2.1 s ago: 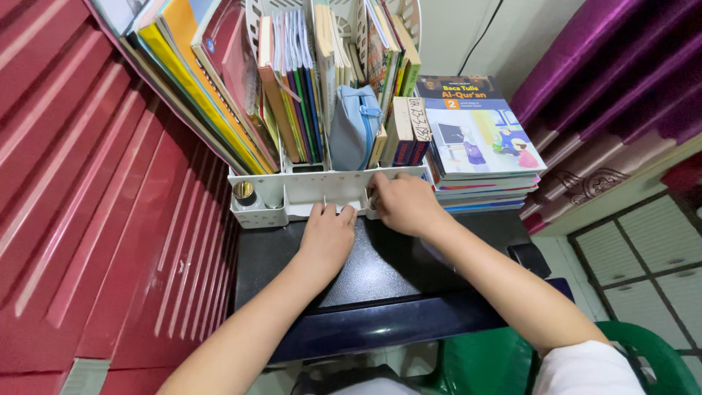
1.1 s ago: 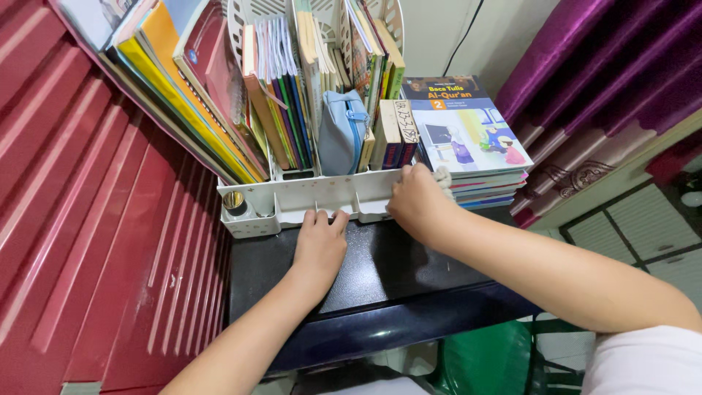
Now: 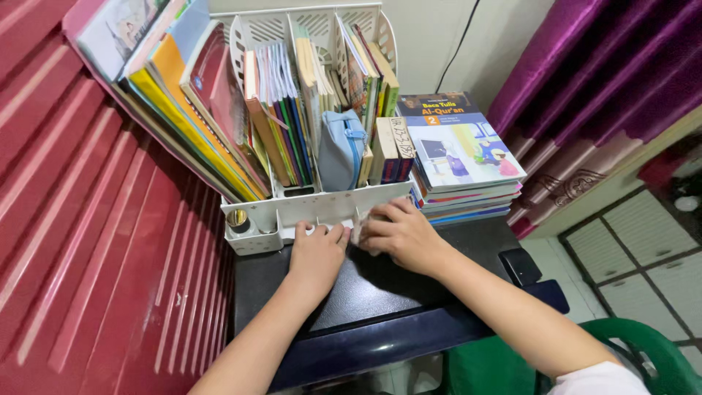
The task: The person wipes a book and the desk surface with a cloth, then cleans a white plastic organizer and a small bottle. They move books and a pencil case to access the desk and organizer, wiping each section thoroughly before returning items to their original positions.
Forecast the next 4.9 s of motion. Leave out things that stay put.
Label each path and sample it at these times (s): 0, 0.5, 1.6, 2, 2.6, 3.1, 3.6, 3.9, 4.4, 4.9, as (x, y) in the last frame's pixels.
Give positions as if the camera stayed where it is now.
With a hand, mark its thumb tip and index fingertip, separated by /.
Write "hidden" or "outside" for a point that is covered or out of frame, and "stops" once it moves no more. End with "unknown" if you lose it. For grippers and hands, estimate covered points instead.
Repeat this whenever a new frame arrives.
beige-gray cleaning cloth: (367, 236) (392, 234) (368, 225) (365, 231) (382, 243) (346, 252) (419, 243) (480, 270) (472, 288) (332, 255)
small clear bottle with metallic cap: (239, 223) (239, 223) (239, 223) (239, 223) (239, 223) (282, 232) (337, 244) (419, 263) (437, 249) (437, 249)
left hand: (336, 248)/(344, 231) (337, 249)/(345, 231) (322, 238)/(316, 246) (322, 241)/(318, 240) (292, 244)/(297, 236) (258, 229)/(229, 206) (349, 244)/(334, 210) (423, 267)/(424, 237) (414, 245)/(413, 230) (285, 248)/(264, 243)
right hand: (382, 245)/(367, 243) (395, 254)/(392, 242) (384, 232)/(371, 221) (363, 247)/(369, 229) (380, 232)/(364, 226) (343, 242)/(329, 232) (420, 237)/(404, 214) (478, 264)/(467, 237) (474, 281)/(454, 252) (329, 246)/(310, 236)

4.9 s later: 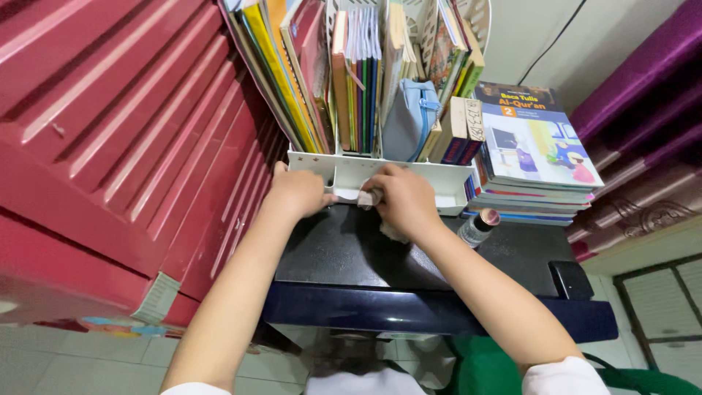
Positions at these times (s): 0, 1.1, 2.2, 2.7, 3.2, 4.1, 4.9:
beige-gray cleaning cloth: (381, 213) (489, 209) (504, 247) (422, 163) (407, 194) (473, 196) (391, 165)
small key on a ring: hidden (422, 197) (478, 240) stops
left hand: (335, 199)/(317, 191) (423, 213)/(410, 200) (420, 204)/(420, 184) (360, 196)/(361, 198) (359, 203)/(360, 206) (364, 196)/(353, 204) (347, 196)/(345, 197)
right hand: (380, 204)/(365, 190) (491, 208)/(479, 177) (512, 242)/(500, 213) (419, 184)/(418, 160) (404, 210)/(416, 199) (431, 204)/(434, 203) (382, 204)/(384, 193)

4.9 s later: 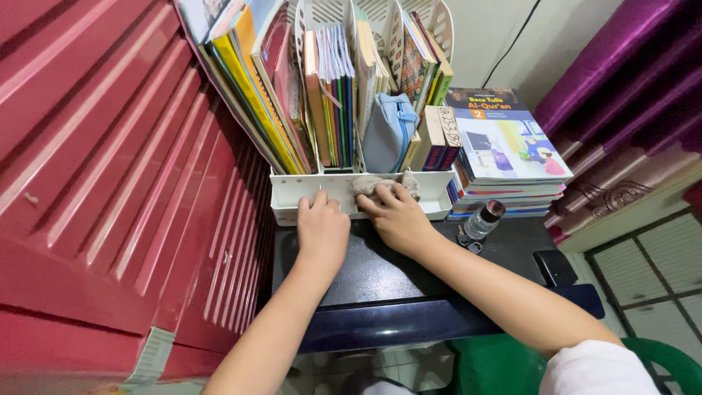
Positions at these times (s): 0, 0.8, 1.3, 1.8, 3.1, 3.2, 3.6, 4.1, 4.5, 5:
beige-gray cleaning cloth: (378, 184) (366, 196) (352, 208) (401, 180) (359, 211) (359, 209) (378, 262) (378, 253) (378, 261) (376, 259)
left hand: (339, 221)/(337, 221) (337, 225)/(335, 225) (336, 227)/(334, 223) (337, 226)/(335, 224) (338, 230)/(336, 229) (337, 228)/(336, 226) (363, 225)/(356, 224) (370, 199)/(371, 193) (389, 224)/(383, 207) (386, 227)/(386, 214)
right hand: (375, 223)/(375, 212) (386, 225)/(367, 209) (370, 216)/(358, 199) (374, 218)/(376, 214) (365, 211)/(370, 204) (371, 221)/(370, 207) (376, 251)/(389, 219) (403, 257)/(400, 235) (406, 249)/(403, 237) (417, 221)/(410, 219)

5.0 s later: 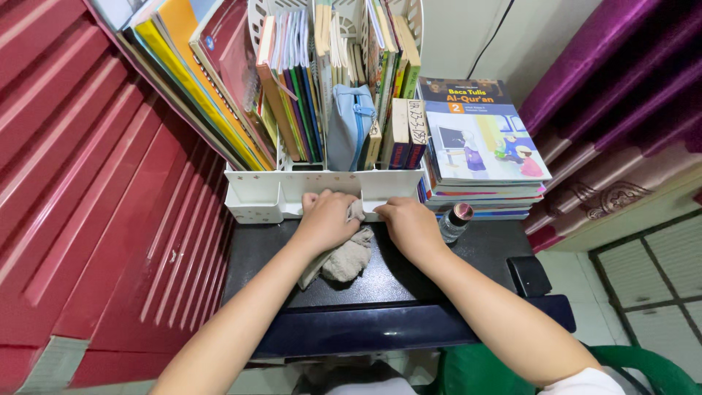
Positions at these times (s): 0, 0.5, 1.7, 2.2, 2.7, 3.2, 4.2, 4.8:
beige-gray cleaning cloth: (342, 255) (344, 257) (339, 240) (305, 231) (336, 247) (293, 232) (320, 186) (274, 208)
left hand: (354, 222)/(356, 208) (349, 224)/(337, 213) (359, 234)/(353, 193) (357, 221)/(354, 212) (341, 232)/(338, 210) (346, 207)/(345, 205) (314, 196)/(328, 179) (318, 203)/(319, 195)

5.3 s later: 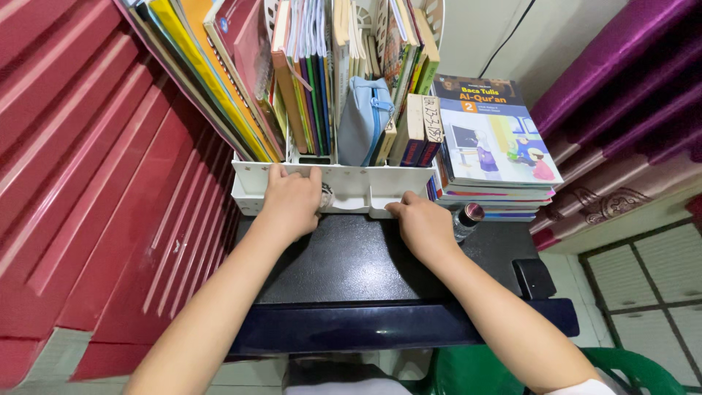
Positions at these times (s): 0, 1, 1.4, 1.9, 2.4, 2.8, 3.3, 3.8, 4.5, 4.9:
beige-gray cleaning cloth: (325, 196) (262, 188) (274, 195) (328, 201) (356, 226) (337, 222) (252, 204) hidden hidden hidden
left hand: (313, 214)/(311, 176) (316, 201)/(312, 197) (316, 208)/(321, 182) (311, 199)/(331, 169) (359, 197)/(345, 186) (289, 203)/(284, 193) (240, 218)/(241, 192) (235, 207)/(227, 177) (244, 200)/(243, 193) (242, 201)/(243, 191)
right hand: (401, 214)/(389, 210) (402, 213)/(392, 209) (402, 213)/(391, 209) (400, 213)/(390, 211) (377, 218)/(376, 188) (329, 207)/(331, 174) (256, 202)/(247, 178) (267, 195)/(249, 189) (270, 192)/(279, 192) (269, 191)/(273, 194)

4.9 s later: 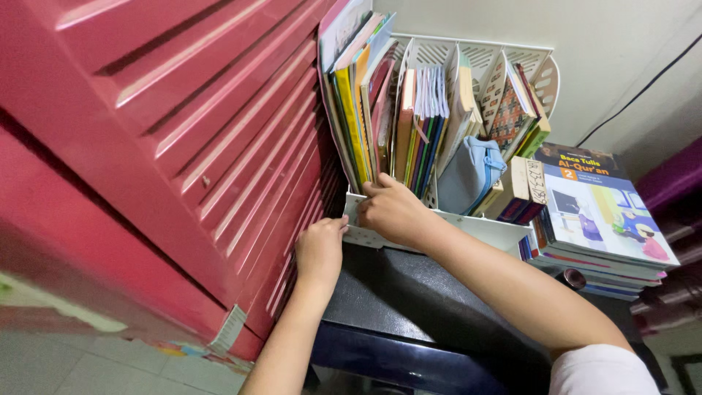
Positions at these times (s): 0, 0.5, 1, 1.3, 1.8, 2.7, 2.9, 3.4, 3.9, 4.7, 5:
beige-gray cleaning cloth: hidden (352, 216) (351, 214) hidden hidden (368, 199) (355, 212) (349, 200) (372, 224) (355, 215) (391, 209)
left hand: (345, 227)/(346, 219) (332, 229)/(340, 225) (333, 230)/(340, 221) (340, 229)/(340, 222) (337, 227)/(342, 216) (334, 224)/(339, 219) (333, 225)/(339, 220) (336, 226)/(340, 222) (335, 227)/(342, 220) (329, 242)/(333, 217) (329, 244)/(342, 218)
right hand: (373, 223)/(374, 226) (371, 219)/(357, 207) (363, 219)/(366, 219) (353, 221)/(354, 220) (366, 221)/(363, 227) (391, 194)/(378, 196) (370, 213)/(353, 217) (365, 220)/(341, 207) (375, 216)/(360, 203) (374, 227)/(364, 227) (417, 225)/(413, 221)

